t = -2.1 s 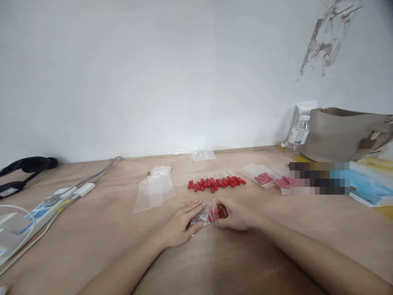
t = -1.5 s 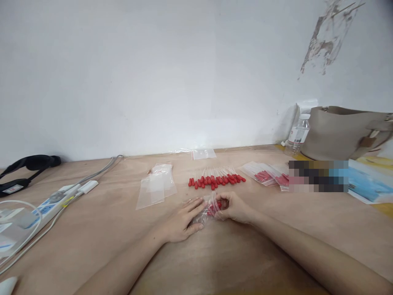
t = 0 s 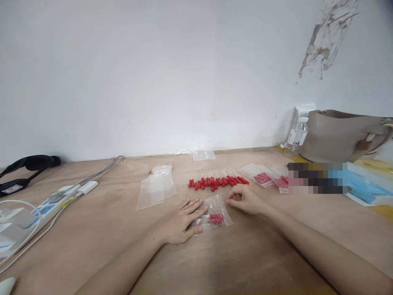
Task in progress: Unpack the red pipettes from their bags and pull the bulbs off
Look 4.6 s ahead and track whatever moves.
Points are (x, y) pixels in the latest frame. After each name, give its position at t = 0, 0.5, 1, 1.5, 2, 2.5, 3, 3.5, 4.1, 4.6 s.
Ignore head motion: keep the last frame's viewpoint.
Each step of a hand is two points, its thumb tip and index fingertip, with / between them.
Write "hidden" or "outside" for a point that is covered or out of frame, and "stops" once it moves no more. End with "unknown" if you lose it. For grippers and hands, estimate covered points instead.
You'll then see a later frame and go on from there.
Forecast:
clear zip bag: (212, 214) (211, 216) (209, 214) (209, 214) (210, 213) (212, 215) (207, 219) (195, 212) (196, 224) (157, 190)
red-bulb pipettes: (215, 219) (213, 219) (213, 217) (214, 215) (216, 213) (226, 204) (250, 166) (240, 180) hidden hidden
left hand: (202, 230)/(208, 208) (203, 216)/(208, 205) (204, 224)/(206, 220) (203, 226)/(212, 218) (203, 226)/(214, 213) (204, 232)/(214, 216) (205, 228)/(216, 217) (215, 228)/(221, 211) (195, 209)/(194, 205) (159, 186)/(159, 186)
right hand: (228, 200)/(228, 201) (220, 229)/(218, 223) (219, 218)/(217, 216) (217, 222)/(216, 217) (218, 222)/(217, 215) (225, 209)/(226, 200) (252, 167)/(248, 163) (239, 182)/(234, 177) (219, 217)/(212, 207) (265, 174)/(269, 172)

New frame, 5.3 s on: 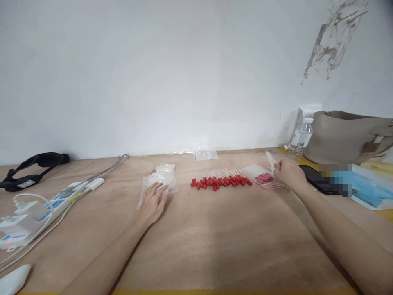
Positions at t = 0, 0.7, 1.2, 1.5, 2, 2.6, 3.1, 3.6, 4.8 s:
clear zip bag: (273, 166) (201, 212) (202, 214) (204, 216) (204, 217) (204, 219) (203, 218) (203, 219) (205, 212)
left hand: (166, 194)/(168, 187) (197, 221)/(203, 202) (203, 207)/(209, 196) (212, 205)/(217, 205) (212, 206)/(211, 209) (213, 207)/(213, 210) (210, 206)/(213, 209) (213, 209)/(214, 211) (198, 218)/(203, 204)
right hand: (275, 165)/(277, 167) (216, 197)/(220, 202) (212, 209)/(216, 215) (210, 211)/(216, 215) (211, 209)/(219, 214) (214, 208)/(219, 212) (218, 208)/(220, 214) (218, 207)/(216, 214) (214, 226)/(214, 215)

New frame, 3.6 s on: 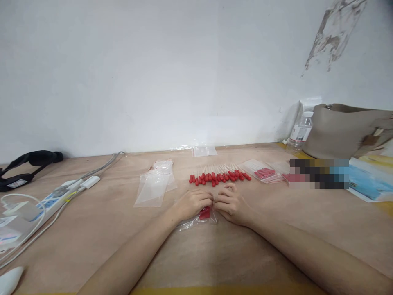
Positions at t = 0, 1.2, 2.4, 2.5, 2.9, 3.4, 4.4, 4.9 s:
clear zip bag: (201, 216) (204, 210) (198, 207) (198, 207) (198, 207) (200, 207) (204, 209) (203, 209)
red-bulb pipettes: (205, 213) (207, 209) (221, 194) (222, 193) (230, 164) hidden hidden hidden
red-bulb pipettes: hidden hidden (198, 201) (198, 201) (198, 201) (198, 201) (198, 201) (207, 211)
left hand: (211, 205)/(213, 207) (196, 214)/(202, 200) (188, 212)/(193, 200) (189, 212)/(194, 201) (189, 212)/(194, 202) (190, 212)/(195, 201) (195, 216)/(201, 202) unknown
right hand: (217, 203)/(215, 210) (213, 223)/(213, 212) (224, 195)/(228, 190) (227, 189)/(229, 186) (231, 167)/(229, 164) (219, 191)/(218, 191) (211, 209)/(209, 206) (209, 211)/(208, 211)

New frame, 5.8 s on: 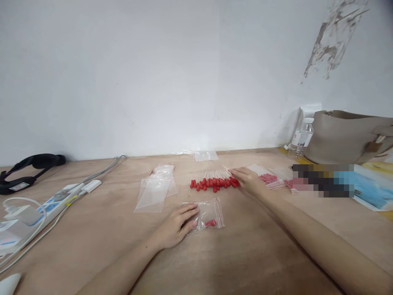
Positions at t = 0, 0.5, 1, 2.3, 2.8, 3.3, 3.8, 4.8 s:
clear zip bag: (205, 215) (205, 215) (203, 216) (202, 217) (187, 207) (153, 192) (151, 195) (151, 195)
clear zip bag: (265, 176) (265, 176) (265, 176) (262, 175) (260, 174) (211, 177) (204, 220) (202, 221)
left hand: (195, 223)/(201, 210) (195, 223)/(202, 210) (197, 228)/(204, 212) (197, 204)/(200, 201) (183, 197)/(179, 197) (154, 182)/(151, 175) (205, 224)/(211, 207) (207, 214)/(214, 206)
right hand: (235, 176)/(227, 173) (223, 210)/(222, 213) (214, 226)/(211, 223) (254, 172)/(255, 173) (259, 176)/(260, 179) (225, 188)/(223, 190) (216, 209)/(219, 208) (218, 215)/(214, 217)

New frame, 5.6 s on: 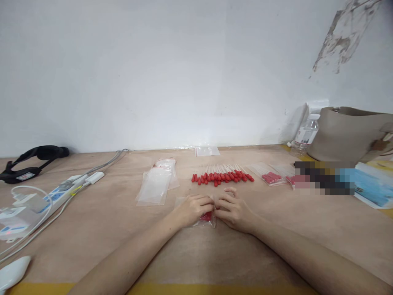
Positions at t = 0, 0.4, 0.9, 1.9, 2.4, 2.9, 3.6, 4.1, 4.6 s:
red-bulb pipettes: hidden hidden hidden (212, 205) (214, 208) (220, 199) (250, 175) stops
left hand: (212, 211)/(215, 212) (202, 201)/(207, 205) (203, 214)/(207, 196) (202, 218)/(204, 199) (202, 217)/(203, 199) (201, 216)/(203, 199) stops
right hand: (219, 211)/(215, 217) (220, 211)/(215, 217) (217, 205)/(211, 205) (215, 219)/(210, 207) (216, 221)/(209, 206) (221, 204)/(214, 200) (247, 177)/(246, 173) (249, 175)/(251, 170) (213, 217)/(208, 207)

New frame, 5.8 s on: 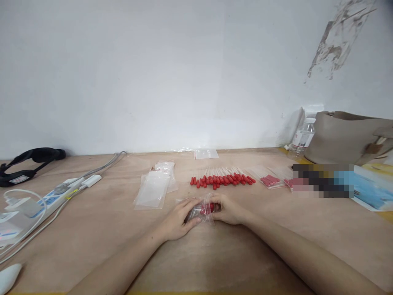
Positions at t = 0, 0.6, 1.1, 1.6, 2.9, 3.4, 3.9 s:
clear zip bag: (201, 211) (204, 212) (200, 215) (194, 222) (174, 215) (155, 190) (153, 185)
clear zip bag: (266, 178) (266, 178) (266, 178) (266, 178) (266, 178) (262, 176) (267, 166)
red-bulb pipettes: (208, 209) (215, 208) (234, 168) (199, 174) hidden hidden hidden
left hand: (199, 220)/(203, 200) (200, 222)/(204, 201) (198, 230)/(203, 217) (192, 230)/(204, 209) (178, 197)/(173, 194) (158, 185)/(152, 178) (165, 189)/(165, 180)
right hand: (208, 218)/(204, 212) (217, 216)/(214, 208) (234, 168)/(233, 167) (197, 176)/(194, 177) (229, 184)/(226, 183) (261, 180)/(270, 183) (269, 171)/(272, 167)

